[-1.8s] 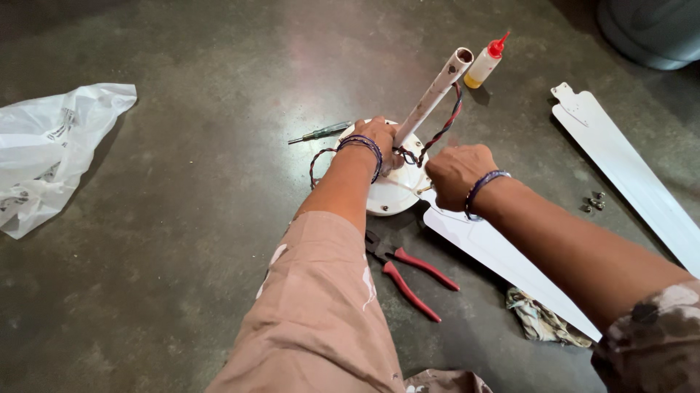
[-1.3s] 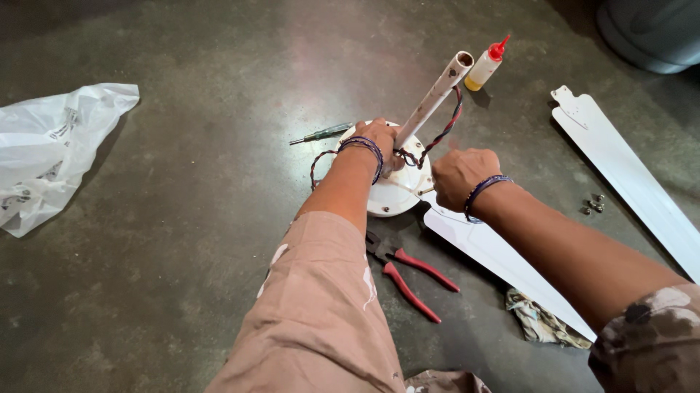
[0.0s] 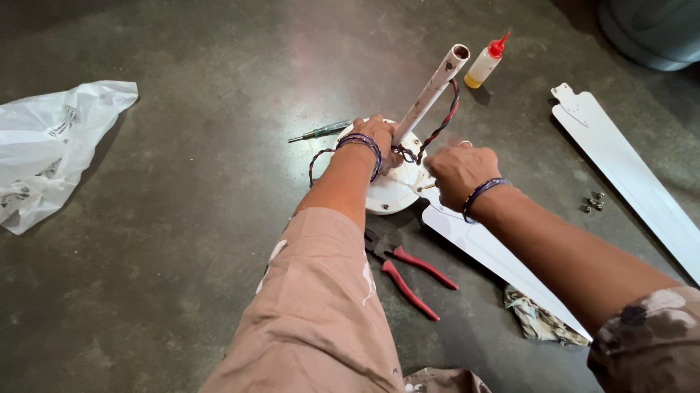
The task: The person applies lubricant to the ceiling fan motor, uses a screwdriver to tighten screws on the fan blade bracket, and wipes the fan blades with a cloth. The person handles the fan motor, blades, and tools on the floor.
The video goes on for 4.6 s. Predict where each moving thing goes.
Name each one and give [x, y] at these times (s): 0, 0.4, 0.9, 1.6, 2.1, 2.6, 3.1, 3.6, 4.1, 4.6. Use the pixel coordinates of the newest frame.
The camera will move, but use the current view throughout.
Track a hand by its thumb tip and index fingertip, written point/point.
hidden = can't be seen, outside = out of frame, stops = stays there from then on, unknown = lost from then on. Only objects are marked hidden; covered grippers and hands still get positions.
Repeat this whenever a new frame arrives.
black-handled screwdriver: [429, 187] [433, 187] [433, 188] [436, 193] [450, 193] [430, 228] [433, 246] stops
left hand: [398, 165]/[404, 135] [400, 166]/[398, 142] [397, 166]/[398, 139] [403, 158]/[388, 131] [399, 175]/[380, 136] [379, 156]/[365, 149] [390, 170]/[364, 149] [379, 175]/[362, 152] [373, 174]/[364, 152] [369, 174]/[365, 152]
right hand: [448, 183]/[443, 180] [450, 192]/[448, 185] [452, 191]/[449, 184] [449, 203]/[445, 181] [440, 201]/[450, 189] [429, 237]/[432, 228] [423, 181]/[435, 182] [423, 180]/[429, 178] [416, 180]/[435, 181] [420, 177]/[432, 172]

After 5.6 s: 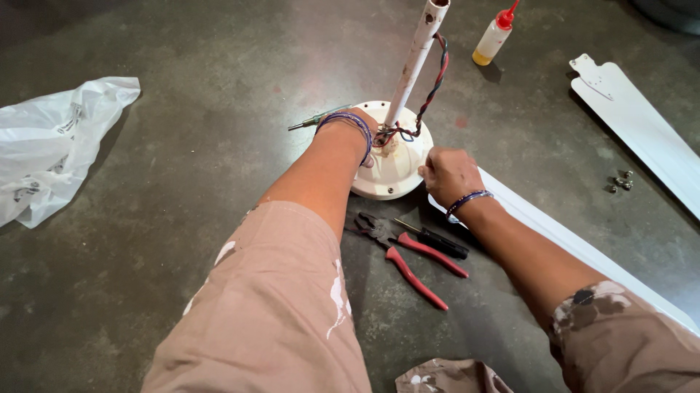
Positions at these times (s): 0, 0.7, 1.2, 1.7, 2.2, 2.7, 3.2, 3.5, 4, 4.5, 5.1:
white ceiling fan motor with downrod: [387, 151] [383, 151] [383, 151] [381, 152] [381, 151] [382, 152] [383, 152] [388, 155] [371, 156] stops
white fan blade: [556, 238] [556, 238] [556, 238] [556, 238] [556, 238] [556, 238] [556, 238] [556, 238] [556, 238] [540, 262] [568, 243]
left hand: [365, 168]/[361, 143] [362, 168]/[363, 146] [359, 168]/[366, 141] [367, 157]/[368, 125] [371, 144]/[373, 126] [367, 143]/[373, 127] [368, 134]/[371, 120] [378, 157]/[375, 135] [407, 183]/[405, 179] [428, 197]/[428, 190] [425, 218]/[427, 209]
right hand: [422, 169]/[429, 168] [417, 173]/[426, 166] [419, 173]/[418, 171] [418, 176]/[418, 170] [417, 175]/[417, 174] [426, 187]/[422, 191] [434, 175]/[421, 169] [466, 170]/[450, 167] [525, 177]/[515, 175] [480, 200]/[473, 202] [540, 168]/[536, 170]

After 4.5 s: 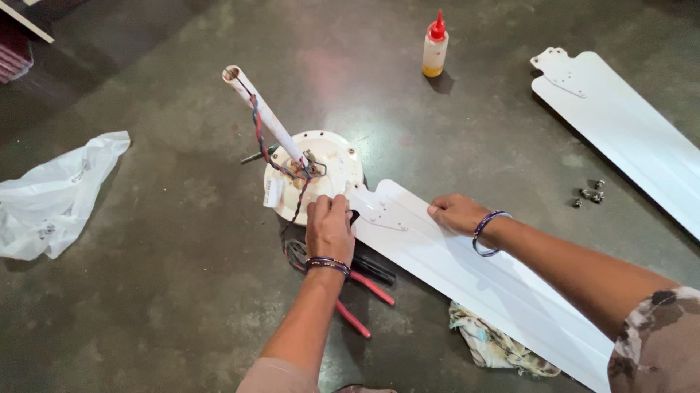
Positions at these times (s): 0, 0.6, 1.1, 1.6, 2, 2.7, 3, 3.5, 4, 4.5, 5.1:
white fan blade: [491, 276] [532, 254] [562, 278] [562, 278] [562, 278] [562, 278] [562, 278] [539, 267] [544, 268] [552, 271] [552, 267]
bunch of small metal screws: [590, 194] [590, 194] [590, 194] [590, 194] [595, 195] [537, 199] [450, 210] [419, 208] [389, 206] stops
left hand: [347, 214]/[346, 208] [360, 233]/[362, 224] [402, 228]/[401, 221] [568, 194]/[573, 192] [589, 200]/[590, 186] [538, 185]/[537, 184] [450, 195]/[459, 198] [410, 207]/[414, 196] [460, 215]/[454, 203] [513, 213]/[492, 186] [490, 231]/[474, 201]
right hand: [433, 211]/[433, 213] [496, 175]/[498, 176] [551, 182]/[543, 172] [617, 219]/[628, 173] [605, 203]/[599, 181] [565, 188]/[556, 186] [496, 200]/[480, 196] [482, 234]/[499, 181] [496, 229]/[520, 181] [527, 233]/[567, 213] [540, 229]/[564, 214]

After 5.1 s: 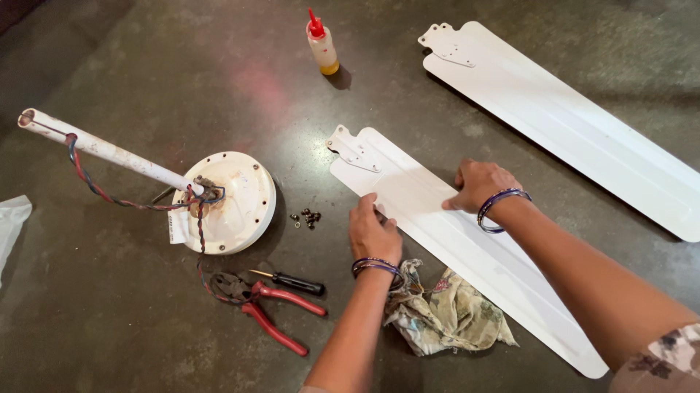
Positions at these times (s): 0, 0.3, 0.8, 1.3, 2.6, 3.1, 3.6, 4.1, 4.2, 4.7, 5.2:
white fan blade: [466, 242] [465, 243] [467, 240] [471, 187] [462, 174] [463, 182] [449, 164] [436, 168] [436, 168] [442, 170] [448, 160]
crumpled patterned cloth: [447, 314] [447, 314] [447, 314] [463, 288] [366, 110] [376, 124] [363, 119] [424, 154] [420, 160] [413, 205] [460, 228]
left hand: [392, 224]/[372, 197] [372, 213]/[368, 204] [375, 216]/[371, 204] [440, 268]/[452, 261] [380, 117]/[361, 103] [374, 129]/[377, 120] [352, 108]/[360, 101] [430, 105]/[425, 106] [426, 110]/[427, 108] [374, 126]/[375, 100] [422, 146]/[432, 119]
right hand: [441, 209]/[461, 189] [470, 184]/[465, 183] [440, 188]/[461, 195] [449, 147]/[454, 139] [437, 130]/[448, 138] [427, 156]/[444, 140] [422, 147]/[439, 132] [414, 96]/[422, 87] [417, 103]/[423, 99] [410, 155]/[432, 129] [465, 159]/[495, 125]

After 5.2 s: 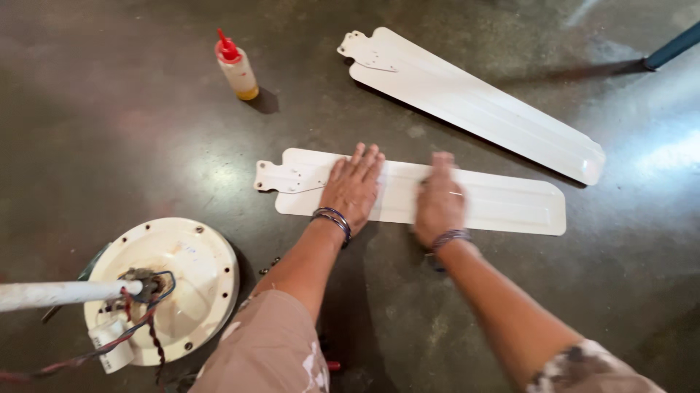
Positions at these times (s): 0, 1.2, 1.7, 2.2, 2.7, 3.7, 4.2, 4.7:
white fan blade: [413, 194] [426, 195] [433, 206] [444, 174] [433, 179] [423, 175] stops
crumpled patterned cloth: [430, 249] [463, 241] [484, 218] [505, 197] [482, 241] [334, 170] [429, 220] [440, 199]
left hand: [376, 181]/[377, 152] [387, 210]/[383, 156] [383, 231]/[398, 158] [380, 168]/[386, 150] [367, 195]/[375, 194] [325, 166]/[317, 127] [408, 197]/[437, 166] [382, 175]/[397, 147]
right hand: [420, 186]/[440, 148] [447, 196]/[457, 164] [461, 210]/[462, 180] [479, 179]/[485, 160] [460, 205]/[453, 201] [419, 185]/[435, 152] [433, 171]/[443, 145] [430, 183]/[440, 150]

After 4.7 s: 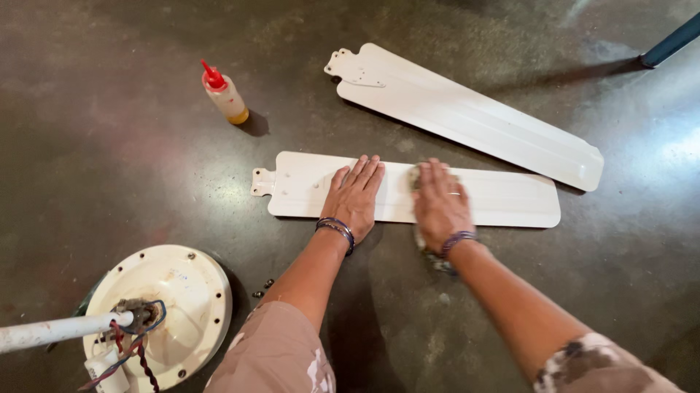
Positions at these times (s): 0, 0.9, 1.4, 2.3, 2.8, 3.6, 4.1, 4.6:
white fan blade: [410, 193] [416, 194] [413, 179] [419, 181] stops
white fan blade: [464, 116] [464, 116] [461, 116] [476, 119] [446, 162] [395, 242] [375, 255] [381, 258]
crumpled patterned cloth: [427, 213] [399, 247] [403, 198] [402, 177] [314, 142] [285, 140] [393, 284] [323, 204]
left hand: [366, 192]/[379, 163] [383, 190]/[388, 156] [401, 212]/[418, 184] [387, 175]/[396, 161] [337, 128]/[328, 132] [295, 143]/[279, 151] [407, 302]/[416, 257] [331, 216]/[308, 178]
right hand: [415, 198]/[424, 163] [391, 186]/[409, 167] [469, 133]/[460, 138] [483, 119]/[485, 124] [453, 151]/[457, 160] [427, 216]/[430, 220] [417, 212]/[424, 233] [426, 216]/[425, 239]

